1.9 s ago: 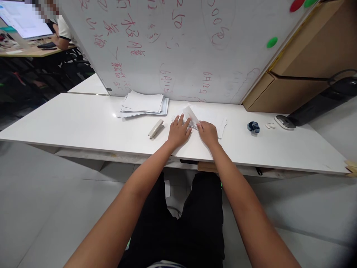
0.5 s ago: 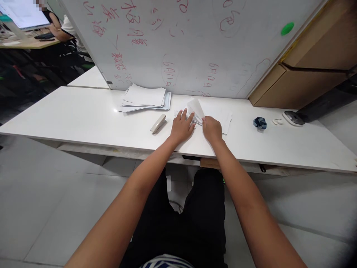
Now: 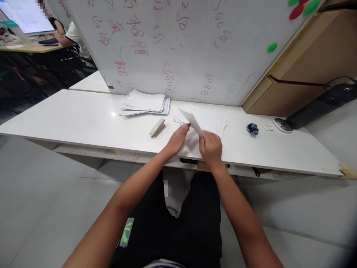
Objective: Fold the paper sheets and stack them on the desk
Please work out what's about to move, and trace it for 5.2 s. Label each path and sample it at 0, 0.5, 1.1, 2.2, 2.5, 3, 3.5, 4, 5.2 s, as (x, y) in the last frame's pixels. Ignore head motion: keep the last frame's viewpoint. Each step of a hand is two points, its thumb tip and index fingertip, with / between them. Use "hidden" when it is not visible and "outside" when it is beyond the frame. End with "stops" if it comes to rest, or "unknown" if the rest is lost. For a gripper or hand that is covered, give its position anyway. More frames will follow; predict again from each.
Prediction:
beige stapler: (157, 127) (157, 127) (157, 127) (157, 127) (157, 127) (157, 127) (159, 123) (161, 129) (165, 129)
bunch of white paper sheets: (194, 124) (186, 157) (188, 156) (202, 141) (194, 137) (195, 139) (205, 153) (195, 150) (180, 142)
left hand: (186, 126)/(193, 125) (174, 168)/(176, 171) (178, 164)/(183, 164) (176, 146)/(176, 138) (180, 133)/(180, 131) (180, 138)/(181, 137) (163, 125)/(155, 121) (164, 133)/(165, 121) (169, 119)/(167, 116)
right hand: (201, 135)/(198, 133) (190, 173)/(184, 165) (186, 170)/(186, 160) (220, 145)/(219, 138) (205, 139)/(204, 131) (203, 144)/(203, 138) (213, 163)/(215, 162) (205, 161)/(206, 161) (189, 147)/(190, 146)

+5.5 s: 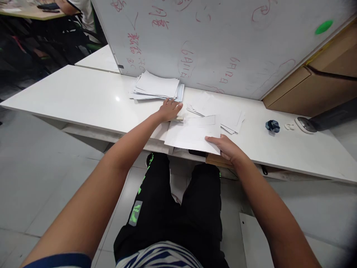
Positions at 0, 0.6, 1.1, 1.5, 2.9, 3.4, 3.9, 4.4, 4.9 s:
beige stapler: (177, 118) (177, 120) (177, 118) (178, 119) (182, 123) (188, 122) (181, 119) (174, 118) (172, 115)
bunch of white paper sheets: (194, 133) (193, 135) (197, 134) (216, 148) (185, 87) (159, 85) stops
left hand: (183, 108)/(181, 104) (185, 110)/(179, 103) (184, 106)/(177, 99) (181, 108)/(178, 103) (183, 111)/(180, 113) (181, 106)/(179, 114) (175, 104)/(174, 110) (175, 103)/(173, 112) (177, 100)/(172, 110)
right hand: (205, 137)/(203, 134) (204, 138)/(202, 134) (207, 139)/(207, 137) (228, 156)/(230, 150) (191, 96)/(196, 94) (176, 86)/(183, 78) (207, 118)/(213, 113) (214, 114)/(213, 115) (216, 113)/(216, 117)

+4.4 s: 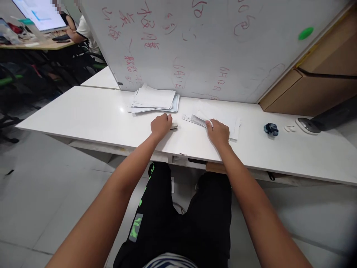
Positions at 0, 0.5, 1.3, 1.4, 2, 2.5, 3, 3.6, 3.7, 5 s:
beige stapler: (172, 127) (172, 124) (164, 127) stops
bunch of white paper sheets: (214, 122) (212, 121) (216, 118) (216, 119) (218, 119) (215, 121) (226, 101) (208, 113) (207, 120) (201, 122)
left hand: (170, 115)/(169, 122) (171, 111)/(168, 121) (209, 124)/(205, 117) (209, 124)/(204, 118) (205, 118)/(203, 122) (209, 114)/(207, 117) (197, 116)/(188, 106) (198, 120)/(194, 110) (198, 122)/(192, 109) (193, 130)/(189, 121)
right hand: (208, 122)/(208, 122) (211, 121)/(212, 125) (214, 118)/(214, 122) (214, 118)/(215, 122) (211, 121)/(212, 119) (213, 123)/(210, 117) (236, 117)/(230, 114) (219, 126)/(220, 120) (216, 128)/(217, 122) (210, 134)/(212, 126)

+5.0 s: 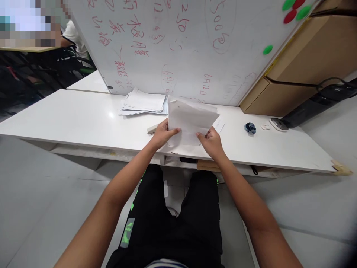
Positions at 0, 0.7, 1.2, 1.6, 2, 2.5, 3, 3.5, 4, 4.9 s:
beige stapler: (152, 130) (152, 130) (152, 130) (152, 130) (152, 130) (152, 130) (162, 124) (162, 129) stops
bunch of white paper sheets: (190, 123) (189, 140) (178, 169) (187, 161) (188, 129) (190, 129) (193, 128) (186, 134) (182, 134) (181, 136)
left hand: (182, 129)/(178, 121) (167, 135)/(180, 133) (164, 167)/(166, 165) (171, 162)/(174, 158) (178, 133)/(177, 133) (178, 135)/(177, 136) (159, 118)/(159, 117) (160, 118)/(156, 114) (159, 119)/(157, 116) (163, 121)/(160, 116)
right hand: (197, 132)/(199, 125) (207, 157)/(199, 144) (191, 183)/(199, 166) (208, 162)/(207, 155) (201, 135)/(202, 131) (202, 137)/(200, 136) (206, 136)/(204, 136) (201, 138)/(200, 137) (195, 138)/(195, 136) (194, 139)/(194, 137)

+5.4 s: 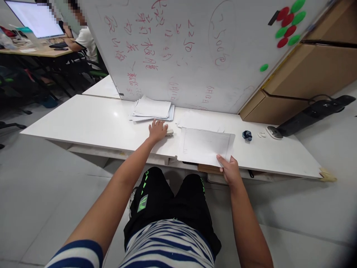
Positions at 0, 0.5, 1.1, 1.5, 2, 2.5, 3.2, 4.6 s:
beige stapler: (168, 133) (168, 134) (170, 135) (172, 135) (171, 136) (169, 131) hidden (158, 130)
bunch of white paper sheets: (205, 147) (209, 151) (182, 125) (152, 100) (152, 104) (152, 108) stops
left hand: (166, 125)/(165, 122) (166, 125)/(165, 123) (169, 131)/(167, 132) (169, 128)/(168, 133) (169, 128)/(167, 134) (165, 124)/(163, 131) (168, 121)/(166, 121) (197, 132)/(199, 119)
right hand: (217, 155)/(219, 155) (221, 160)/(222, 160) (191, 134)/(196, 133) (158, 104)/(164, 105) unknown

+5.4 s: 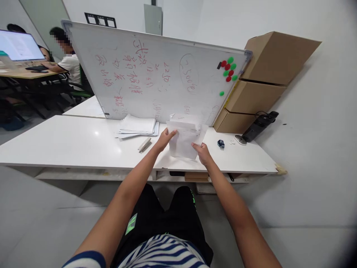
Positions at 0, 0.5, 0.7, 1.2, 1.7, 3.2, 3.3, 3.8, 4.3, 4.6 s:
bunch of white paper sheets: (185, 138) (176, 141) (171, 142) (172, 146) (172, 147) (175, 150) (175, 152) (181, 153) (181, 153) (188, 153)
left hand: (175, 131)/(175, 128) (169, 137)/(168, 134) (166, 139)/(168, 138) (169, 149)/(169, 145) (170, 149)/(168, 145) (164, 150)/(165, 147) (166, 151)/(165, 150) (171, 152)/(169, 148) (170, 157)/(163, 149) (159, 148)/(155, 142)
right hand: (190, 143)/(189, 142) (178, 145)/(177, 143) (177, 145)/(175, 144) (175, 151)/(175, 149) (175, 154)/(175, 151) (187, 154)/(189, 151) (184, 156)/(185, 152) (188, 158)/(188, 156) (188, 160)/(188, 158) (196, 162)/(197, 160)

